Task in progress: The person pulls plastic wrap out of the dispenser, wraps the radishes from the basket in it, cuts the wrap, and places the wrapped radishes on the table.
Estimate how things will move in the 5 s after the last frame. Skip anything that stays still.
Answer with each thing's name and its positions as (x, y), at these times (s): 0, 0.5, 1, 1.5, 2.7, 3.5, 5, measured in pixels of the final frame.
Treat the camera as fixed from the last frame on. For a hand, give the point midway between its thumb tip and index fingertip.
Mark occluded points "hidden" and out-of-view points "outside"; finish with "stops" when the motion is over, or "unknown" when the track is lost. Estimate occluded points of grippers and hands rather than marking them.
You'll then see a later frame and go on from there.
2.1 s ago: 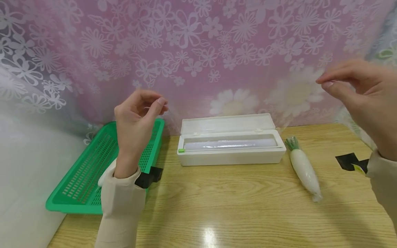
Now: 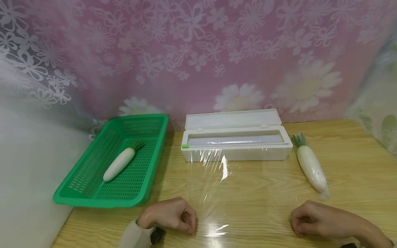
left hand: (197, 232) (198, 231) (194, 236) (190, 236) (166, 173) (142, 144) (133, 155)
right hand: (301, 230) (302, 231) (309, 235) (313, 234) (287, 219) stops

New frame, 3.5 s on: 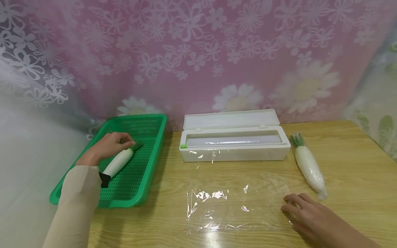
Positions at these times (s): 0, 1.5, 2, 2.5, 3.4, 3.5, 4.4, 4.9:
white radish with green top: (120, 161) (120, 160) (122, 158) (120, 149) (136, 141) (139, 141) (166, 145) (186, 145)
left hand: (140, 144) (131, 155) (133, 152) (136, 144) (152, 137) (154, 137) (179, 145) (195, 154)

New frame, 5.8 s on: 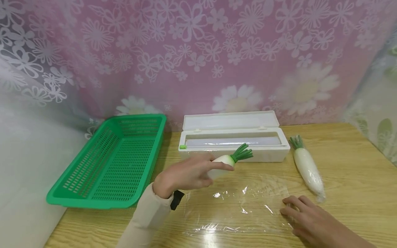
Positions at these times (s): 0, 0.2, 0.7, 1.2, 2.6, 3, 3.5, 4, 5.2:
white radish with green top: (218, 167) (223, 172) (234, 186) (241, 203) (242, 197) stops
clear plastic wrap sheet: (237, 196) (237, 196) (238, 199) (237, 192) (237, 193) (237, 194) (239, 193) (239, 193) (238, 181)
left hand: (225, 175) (230, 180) (241, 193) (248, 211) (244, 195) (243, 197) (210, 217) (200, 226) (198, 196)
right hand: (286, 221) (289, 221) (289, 222) (289, 222) (291, 220) (289, 220) (293, 228) (297, 234) (297, 198)

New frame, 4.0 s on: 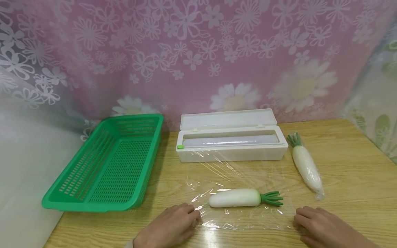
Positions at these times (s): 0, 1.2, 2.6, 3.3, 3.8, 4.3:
white radish with green top: (239, 198) (239, 198) (238, 197) (239, 197) (239, 191) (237, 186)
clear plastic wrap sheet: (238, 192) (237, 181) (236, 179) (236, 179) (235, 176) (234, 173)
left hand: (200, 226) (196, 196) (212, 204) (214, 198) (210, 193) (211, 184)
right hand: (296, 232) (296, 196) (280, 201) (277, 198) (277, 191) (272, 180)

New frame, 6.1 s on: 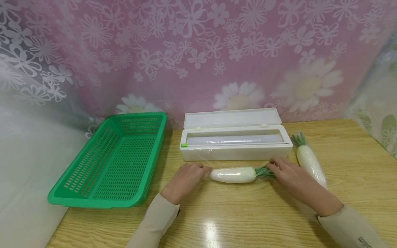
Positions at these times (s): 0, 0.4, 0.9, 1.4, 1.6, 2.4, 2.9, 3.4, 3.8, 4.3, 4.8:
white radish with green top: (238, 175) (237, 172) (237, 167) stops
left hand: (209, 171) (209, 168) (214, 171) (212, 164) (210, 164) (193, 143) stops
right hand: (273, 169) (272, 165) (270, 160) (271, 162) (273, 164) (248, 147) (209, 141) (186, 147) (189, 149) (195, 147) (232, 144)

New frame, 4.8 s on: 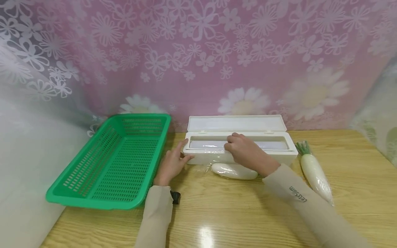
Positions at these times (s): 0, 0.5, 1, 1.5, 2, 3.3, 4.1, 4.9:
left hand: (196, 148) (196, 147) (195, 147) (192, 147) (194, 147) (199, 150) (200, 152) (200, 157)
right hand: (236, 149) (273, 152) (294, 153) (292, 153) (291, 152) (288, 152) stops

